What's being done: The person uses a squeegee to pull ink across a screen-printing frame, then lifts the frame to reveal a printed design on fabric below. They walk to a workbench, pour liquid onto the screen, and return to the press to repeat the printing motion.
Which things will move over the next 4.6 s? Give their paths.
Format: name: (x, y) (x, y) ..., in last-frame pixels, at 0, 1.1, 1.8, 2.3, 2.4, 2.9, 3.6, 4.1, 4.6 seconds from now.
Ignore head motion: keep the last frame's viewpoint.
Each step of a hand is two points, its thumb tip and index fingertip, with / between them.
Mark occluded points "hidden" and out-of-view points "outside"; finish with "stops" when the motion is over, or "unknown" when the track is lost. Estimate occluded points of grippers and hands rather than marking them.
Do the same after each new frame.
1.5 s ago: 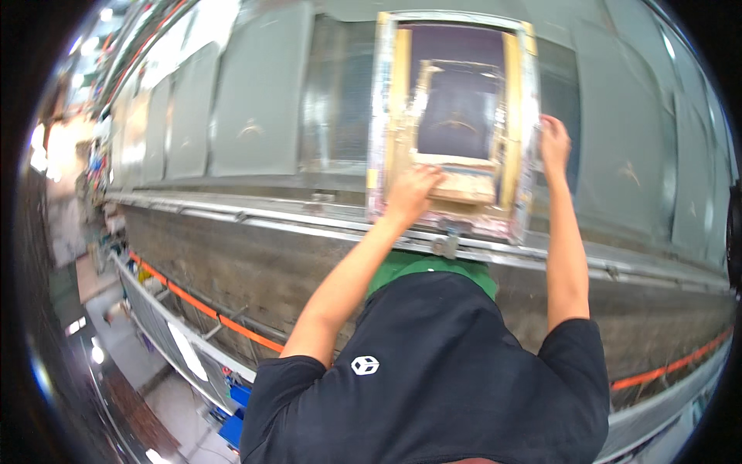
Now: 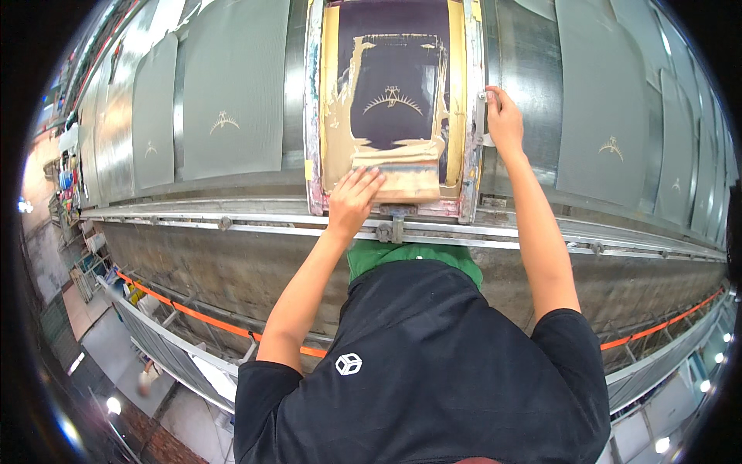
metal screen-printing frame with beige ink and white handle: (394, 99) (388, 90) (388, 90) (387, 99) (369, 96) (236, 111) stops
wooden squeegee: (398, 182) (403, 65) (394, 160) (396, 164) (384, 165) (255, 167) (242, 140) (246, 130) (245, 69)
left hand: (369, 190)/(381, 173) (366, 78)/(381, 62) (358, 163)/(374, 150) (362, 177)/(375, 156) (356, 182)/(367, 159) (231, 187)/(236, 168) (226, 151)/(230, 138) (225, 141)/(234, 127) (225, 87)/(232, 72)
right hand: (487, 95)/(487, 89) (440, 81)/(431, 62) (427, 183)/(423, 158) (492, 85)/(493, 81) (490, 79)/(488, 74) (309, 86)/(313, 82) (289, 92)/(300, 76) (272, 142)/(261, 120) (268, 74)/(264, 60)

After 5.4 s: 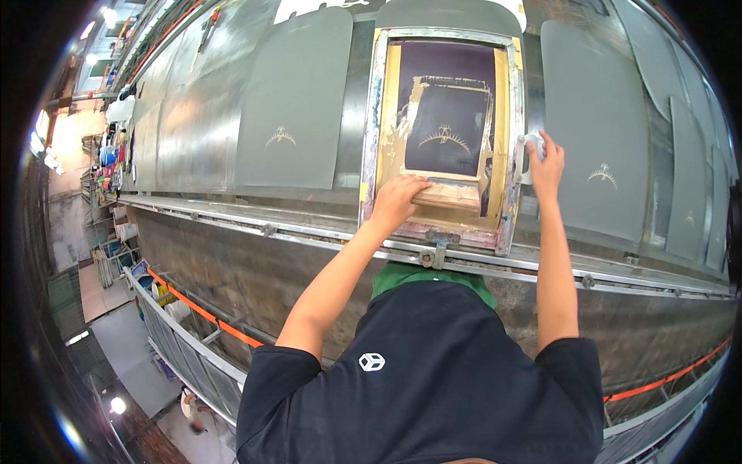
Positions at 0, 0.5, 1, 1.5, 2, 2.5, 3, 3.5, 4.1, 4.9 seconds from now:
metal screen-printing frame with beige ink and white handle: (444, 138) (372, 130) (292, 135) (301, 137) (297, 134) (297, 134) (297, 134) (297, 134) (306, 132) (310, 130)
wooden squeegee: (444, 193) (388, 192) (305, 192) (301, 186) (310, 130) (305, 131) (316, 95) (297, 189) (296, 192) (268, 197)
left hand: (412, 201)/(426, 184) (363, 207)/(370, 187) (288, 205)/(291, 189) (284, 195)/(290, 183) (288, 140)/(297, 128) (284, 140)/(292, 127) (293, 101)/(302, 91) (277, 191)/(286, 181) (271, 200)/(283, 183) (261, 196)/(269, 180)
right hand: (527, 145)/(535, 135) (475, 108)/(476, 107) (371, 119)/(374, 119) (371, 125)/(382, 120) (333, 144)/(329, 125) (330, 141)/(323, 123) (334, 100)/(334, 89) (319, 206)/(314, 185) (482, 233)/(491, 229) (495, 253)/(498, 250)

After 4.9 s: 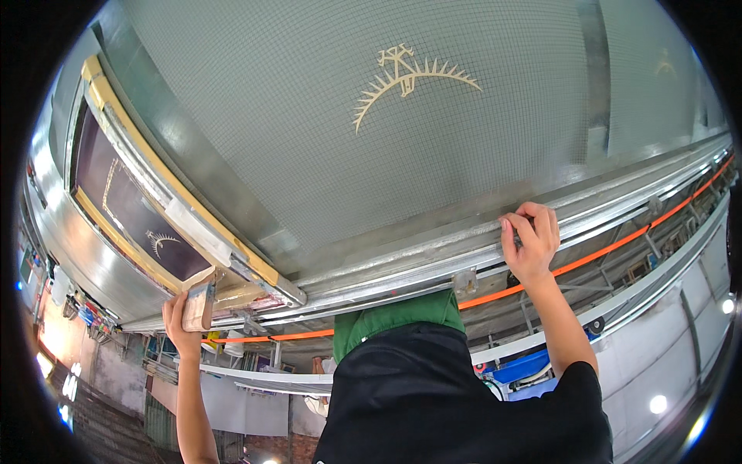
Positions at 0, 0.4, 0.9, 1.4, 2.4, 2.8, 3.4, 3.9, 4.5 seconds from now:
metal screen-printing frame with beige ink and white handle: (160, 215) (158, 211) (155, 213) (152, 215) (148, 217) (162, 242) (176, 193) (159, 225) (153, 248)
wooden squeegee: (199, 306) (197, 310) (194, 309) (192, 303) (189, 302) (212, 278) (162, 277) (125, 227) (217, 282)
left hand: (194, 311)/(184, 292) (198, 310)/(184, 294) (195, 310)/(182, 294) (189, 306)/(180, 294) (189, 307)/(179, 294) (202, 299)/(193, 282) (180, 289)/(178, 281) (141, 241)/(133, 233) (217, 299)/(199, 288)
right hand: (505, 221)/(509, 217) (501, 224)/(506, 221) (499, 225)/(505, 223) (496, 226)/(501, 223) (493, 229)/(498, 225) (504, 206)/(509, 207) (199, 159)/(199, 118) (166, 198)/(167, 161) (159, 195)/(160, 169)

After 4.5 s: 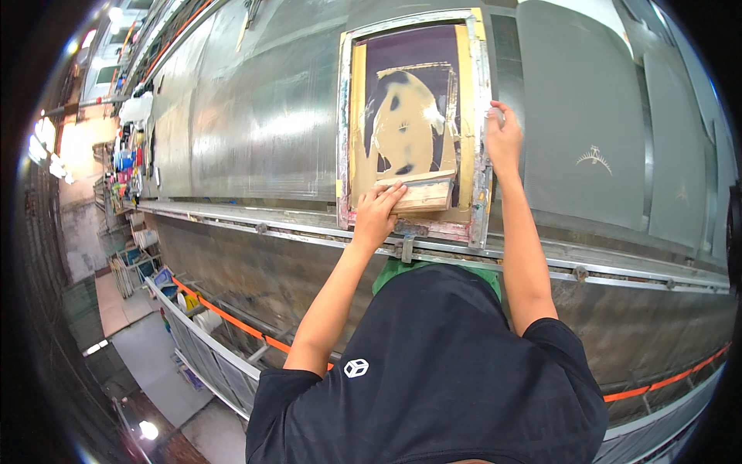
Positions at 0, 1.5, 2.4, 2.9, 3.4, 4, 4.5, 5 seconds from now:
metal screen-printing frame with beige ink and white handle: (414, 128) (408, 132) (374, 110) (294, 177) (263, 320) (208, 279) (184, 262) (165, 260)
wooden squeegee: (417, 194) (417, 183) (304, 148) (278, 266) (299, 362) (233, 316) (208, 297) (176, 289)
left hand: (390, 210)/(402, 184) (392, 200)/(402, 179) (286, 167)/(308, 152) (281, 282)/(292, 264) (302, 374)/(307, 364) (229, 325)/(238, 321) (202, 305)/(211, 302) (170, 294)/(178, 292)
right hand: (491, 111)/(493, 105) (497, 116)/(493, 109) (541, 69)/(538, 56) (378, 27)/(368, 18) (243, 255)/(250, 252) (204, 236)/(213, 238) (173, 239)/(180, 239) (156, 244)/(161, 247)

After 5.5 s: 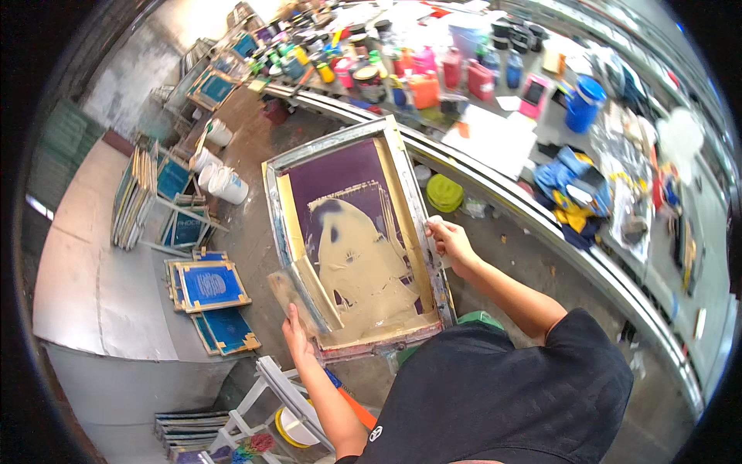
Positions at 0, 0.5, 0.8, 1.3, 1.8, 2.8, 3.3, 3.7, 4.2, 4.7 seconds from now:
metal screen-printing frame with beige ink and white handle: (356, 241) (249, 193) (239, 166) (214, 146) (197, 142) (200, 113) (212, 87) (226, 65) (245, 56) (250, 63)
wooden squeegee: (305, 298) (235, 250) (228, 213) (208, 188) (194, 176) (194, 138) (202, 107) (219, 81) (247, 55) (252, 59)
left hand: (289, 304)/(296, 304) (224, 253)/(235, 259) (217, 215)/(225, 223) (200, 189)/(209, 198) (188, 177)/(194, 184) (190, 138)/(194, 145) (196, 107)/(200, 112) (215, 81)/(219, 85) (248, 56)/(251, 60) (254, 59)/(257, 64)
right hand: (428, 219)/(426, 234) (294, 178)/(297, 181) (277, 156)/(280, 160) (235, 133)/(239, 134) (213, 126)/(215, 127) (209, 102)/(210, 103) (225, 84)/(226, 85) (238, 67)/(239, 67) (249, 65)/(249, 68) (250, 74)/(250, 77)

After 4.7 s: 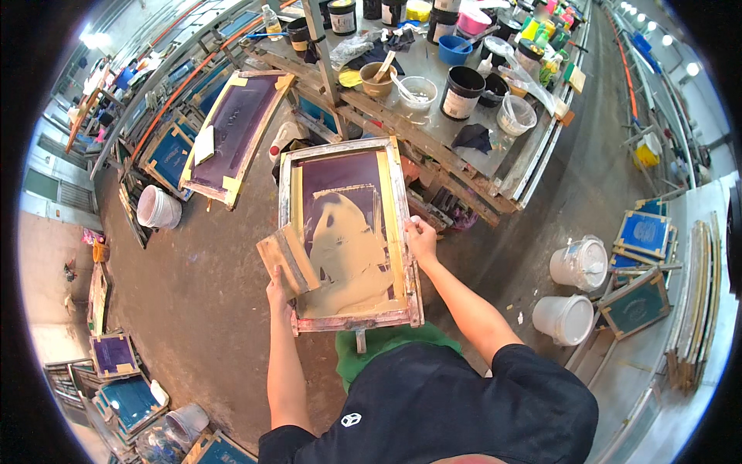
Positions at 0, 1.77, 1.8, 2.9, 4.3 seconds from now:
metal screen-printing frame with beige ink and white handle: (348, 235) (358, 204) (361, 206) (378, 217) (378, 217)
wooden squeegee: (288, 262) (302, 218) (304, 221) (286, 212) (286, 212)
clear plastic bottle of yellow liquid: (271, 22) (271, 22) (271, 22) (271, 22) (209, 84)
left hand: (278, 265)/(287, 267) (278, 219)/(294, 228) (279, 219)/(294, 229) (262, 127)/(264, 128) (209, 88)/(211, 78)

